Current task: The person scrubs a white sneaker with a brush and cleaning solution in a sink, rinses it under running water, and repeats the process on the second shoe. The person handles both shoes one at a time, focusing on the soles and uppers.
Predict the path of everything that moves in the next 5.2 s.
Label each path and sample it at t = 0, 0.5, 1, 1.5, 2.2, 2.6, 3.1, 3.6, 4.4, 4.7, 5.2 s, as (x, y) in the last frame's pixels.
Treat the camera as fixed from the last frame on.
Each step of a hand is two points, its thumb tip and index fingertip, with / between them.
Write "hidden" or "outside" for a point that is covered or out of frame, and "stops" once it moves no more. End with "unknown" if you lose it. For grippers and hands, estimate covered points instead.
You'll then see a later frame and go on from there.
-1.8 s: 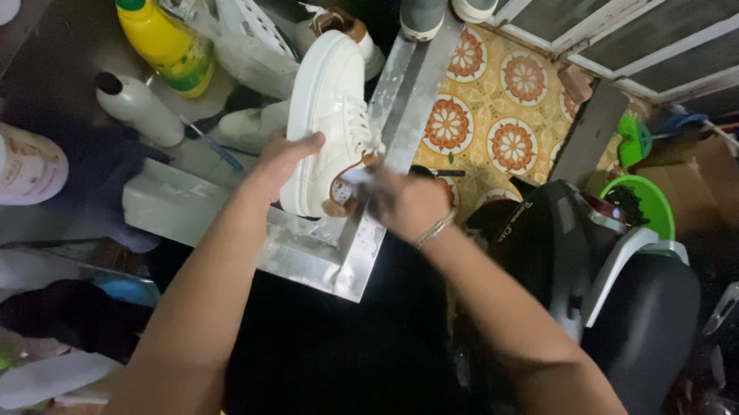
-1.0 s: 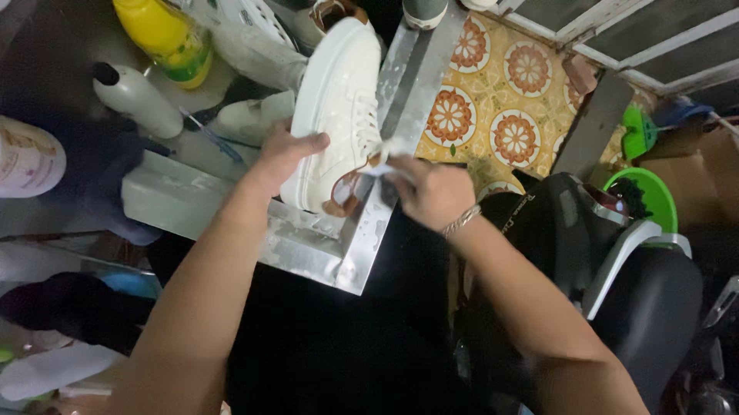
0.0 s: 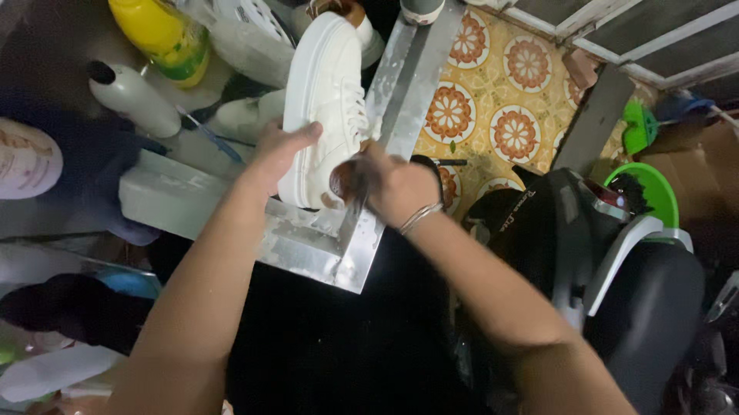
white sneaker with brown lining: (323, 113) (301, 99) (287, 99) (280, 92) (253, 87) (282, 99) (164, 54) (248, 103) (224, 54) (228, 45) (242, 27)
pale blue scrub brush: (363, 179) (330, 180) (327, 164) (316, 174) (310, 167) (326, 167) (346, 104) (322, 125) (289, 154) stops
left hand: (319, 125)/(321, 119) (279, 108)/(296, 104) (254, 103)/(290, 101) (248, 104)/(294, 101) (227, 108)/(261, 100) (253, 112)/(269, 98) (125, 85)/(178, 53) (208, 98)/(233, 97) (250, 108)/(228, 92) (231, 64)/(230, 51) (214, 31)/(233, 48)
right hand: (364, 177)/(365, 157) (334, 182)/(334, 164) (326, 178)/(330, 160) (317, 178)/(319, 155) (311, 178)/(317, 166) (317, 159)/(318, 146) (348, 128)/(344, 109) (265, 58)/(237, 79) (224, 60)/(235, 56) (221, 36)/(234, 17) (232, 37)/outside

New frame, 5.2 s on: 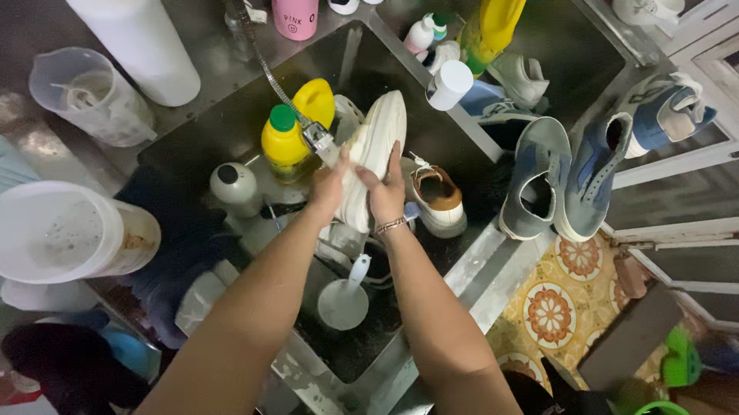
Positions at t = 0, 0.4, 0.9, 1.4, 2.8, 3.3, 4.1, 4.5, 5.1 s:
left hand: (346, 152)/(351, 164) (357, 157)/(351, 174) (368, 167)/(355, 180) (368, 170)/(362, 168) (375, 187)/(368, 179) (375, 180)/(364, 171) (375, 173)/(369, 165) (367, 168)/(368, 165) (361, 165)/(364, 165)
right hand: (361, 171)/(396, 142) (372, 164)/(374, 152) (381, 162)/(368, 163) (381, 165)/(368, 165) (386, 163)/(364, 158) (384, 163)/(363, 159) (384, 163)/(365, 162) (377, 163)/(361, 162) (372, 170)/(361, 169)

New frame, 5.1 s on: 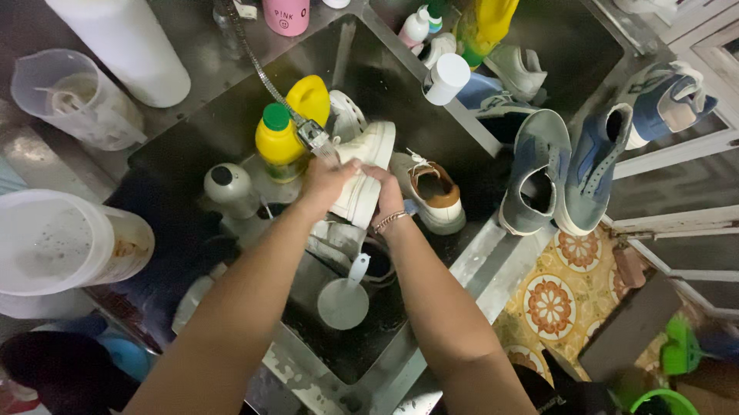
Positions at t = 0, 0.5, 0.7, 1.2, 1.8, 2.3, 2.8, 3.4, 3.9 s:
white sneaker with brown lining: (364, 168) (374, 158) (379, 152) (375, 138) (372, 200) (342, 184) (337, 174) (356, 160) (361, 156)
left hand: (357, 160)/(360, 160) (353, 200)/(338, 208) (355, 209)/(341, 215) (356, 210)/(354, 200) (352, 199)/(359, 181) (321, 193)/(324, 172) (311, 194)/(314, 165) (324, 185)/(322, 187) (328, 185)/(330, 176)
right hand: (368, 166)/(357, 165) (373, 174)/(386, 143) (370, 178)/(412, 136) (364, 214)/(410, 157) (384, 204)/(373, 192) (346, 179)/(340, 190) (340, 183)/(338, 184) (354, 167)/(369, 166) (357, 165)/(378, 161)

